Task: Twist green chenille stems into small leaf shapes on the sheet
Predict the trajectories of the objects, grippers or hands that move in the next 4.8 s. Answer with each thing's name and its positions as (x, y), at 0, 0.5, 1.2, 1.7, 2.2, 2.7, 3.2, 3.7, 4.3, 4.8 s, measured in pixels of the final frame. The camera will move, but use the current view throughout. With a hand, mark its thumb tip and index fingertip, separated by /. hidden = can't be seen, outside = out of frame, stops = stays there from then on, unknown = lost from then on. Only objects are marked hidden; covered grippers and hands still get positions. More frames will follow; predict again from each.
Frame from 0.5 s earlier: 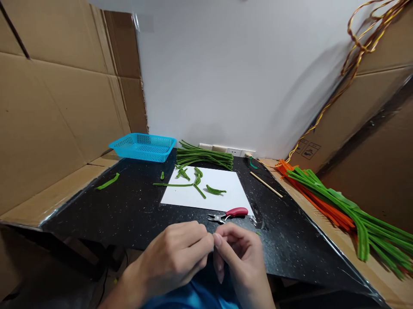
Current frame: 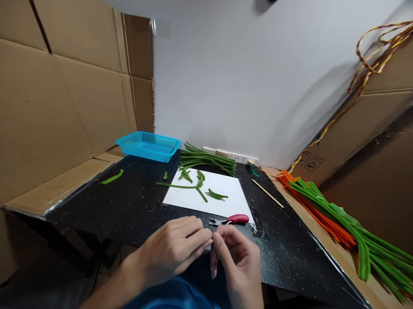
small green chenille leaf: (209, 252) (205, 254) (202, 245) (209, 251) (209, 253) (212, 249) (216, 245) (219, 241) (208, 230) (213, 226)
left hand: (208, 242)/(207, 252) (209, 237)/(202, 263) (216, 246)/(205, 261) (214, 252)/(213, 264) (212, 254)/(209, 267) (224, 262)/(209, 268) (214, 251)/(211, 267) (216, 245)/(217, 251) (215, 234)/(210, 240) (204, 222)/(209, 235)
right hand: (213, 235)/(211, 245) (216, 251)/(210, 255) (218, 250)/(208, 254) (226, 253)/(215, 252) (223, 253)/(213, 258) (222, 242)/(219, 252) (224, 243)/(218, 261) (220, 236)/(217, 251) (211, 234)/(209, 249) (215, 230)/(215, 245)

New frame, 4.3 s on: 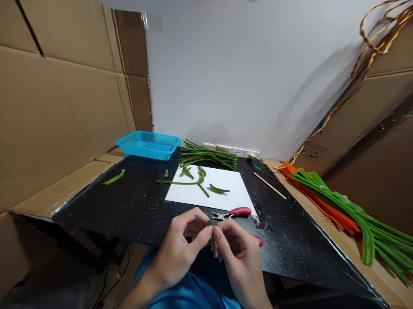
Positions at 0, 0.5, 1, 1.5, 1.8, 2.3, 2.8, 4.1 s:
left hand: (217, 227)/(212, 233) (205, 216)/(211, 229) (213, 224)/(211, 230) (213, 229)/(211, 239) (213, 228)/(213, 239) (208, 218)/(210, 217) (211, 219)/(212, 227) (213, 224)/(208, 237)
right hand: (213, 227)/(212, 242) (217, 223)/(217, 238) (213, 227)/(211, 240) (211, 228)/(205, 228) (213, 227)/(207, 225) (216, 229)/(211, 223) (217, 232)/(212, 226) (218, 228)/(211, 230)

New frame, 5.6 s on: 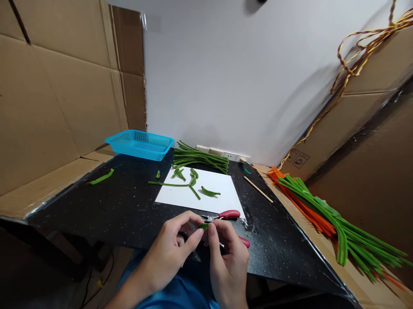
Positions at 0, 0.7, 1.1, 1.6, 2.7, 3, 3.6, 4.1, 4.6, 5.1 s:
left hand: (204, 228)/(204, 226) (209, 228)/(205, 238) (207, 225)/(206, 230) (204, 222)/(201, 228) (180, 163)/(186, 156) (172, 162)/(177, 156) (176, 160)/(176, 151) (176, 157)/(173, 149) (183, 161)/(180, 168) (187, 165)/(188, 167)
right hand: (210, 226)/(206, 228) (213, 228)/(206, 224) (215, 228)/(208, 225) (214, 228)/(219, 211) (218, 167)/(213, 171) (219, 174)/(216, 172) (229, 162)/(225, 153) (228, 163)/(230, 144) (225, 165)/(225, 146) (228, 164)/(228, 147)

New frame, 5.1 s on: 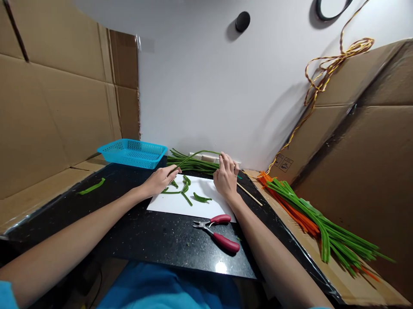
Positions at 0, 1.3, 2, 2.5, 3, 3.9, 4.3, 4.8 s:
long green chenille stem: (199, 152) (192, 169) (195, 166) (192, 160) (192, 161) (195, 159) (200, 155) (206, 157)
left hand: (179, 171)/(181, 173) (184, 171)/(184, 170) (186, 174)/(183, 179) (185, 173)/(184, 180) (189, 177)/(187, 182) (196, 196)/(195, 191) (197, 196)/(198, 190) (195, 184)/(191, 189)
right hand: (219, 170)/(218, 153) (204, 174)/(194, 157) (202, 171)/(198, 150) (201, 166)/(197, 158) (199, 163)/(188, 165) (189, 176)/(185, 167) (193, 172)/(188, 168) (194, 177)/(190, 177)

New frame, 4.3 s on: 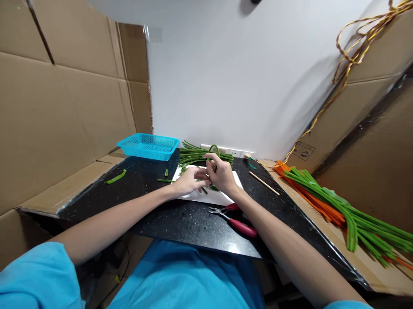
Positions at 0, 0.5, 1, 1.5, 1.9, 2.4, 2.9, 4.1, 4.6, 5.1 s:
long green chenille stem: (214, 146) (220, 147) (223, 148) (222, 147) (220, 149) (220, 151) (228, 155) (216, 163) (213, 169) (206, 174)
left hand: (213, 186)/(213, 180) (210, 175)/(206, 179) (210, 171)/(206, 181) (213, 180)/(211, 184) (215, 182)/(212, 185) (214, 179)/(209, 185) (209, 170)/(205, 179) (199, 157)/(195, 169) (201, 159)/(195, 172) (206, 165)/(201, 178)
right hand: (208, 163)/(202, 159) (208, 168)/(204, 168) (208, 170)/(206, 172) (208, 166)/(210, 177) (206, 168)/(210, 178) (214, 163)/(209, 155) (229, 160)/(226, 151) (218, 162)/(219, 159) (210, 175)/(223, 176) (202, 178)/(209, 183)

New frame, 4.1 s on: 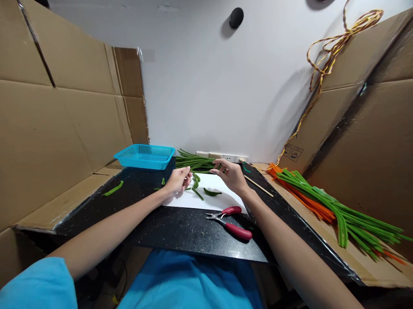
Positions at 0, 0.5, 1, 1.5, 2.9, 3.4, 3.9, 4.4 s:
long green chenille stem: (210, 169) (207, 175) (201, 180) (201, 179) (198, 178) (199, 175) (197, 171) (197, 170)
left hand: (193, 164)/(190, 176) (195, 166)/(190, 179) (200, 171)/(196, 184) (202, 174)/(196, 183) (200, 174)/(193, 184) (199, 172)/(191, 182) (189, 162)/(182, 171) (187, 160)/(180, 170)
right hand: (211, 168)/(212, 165) (205, 180)/(217, 181) (197, 184)/(205, 188) (199, 183)/(204, 188) (197, 183)/(202, 185) (197, 180)/(204, 184) (208, 172)/(213, 180) (210, 172)/(213, 181)

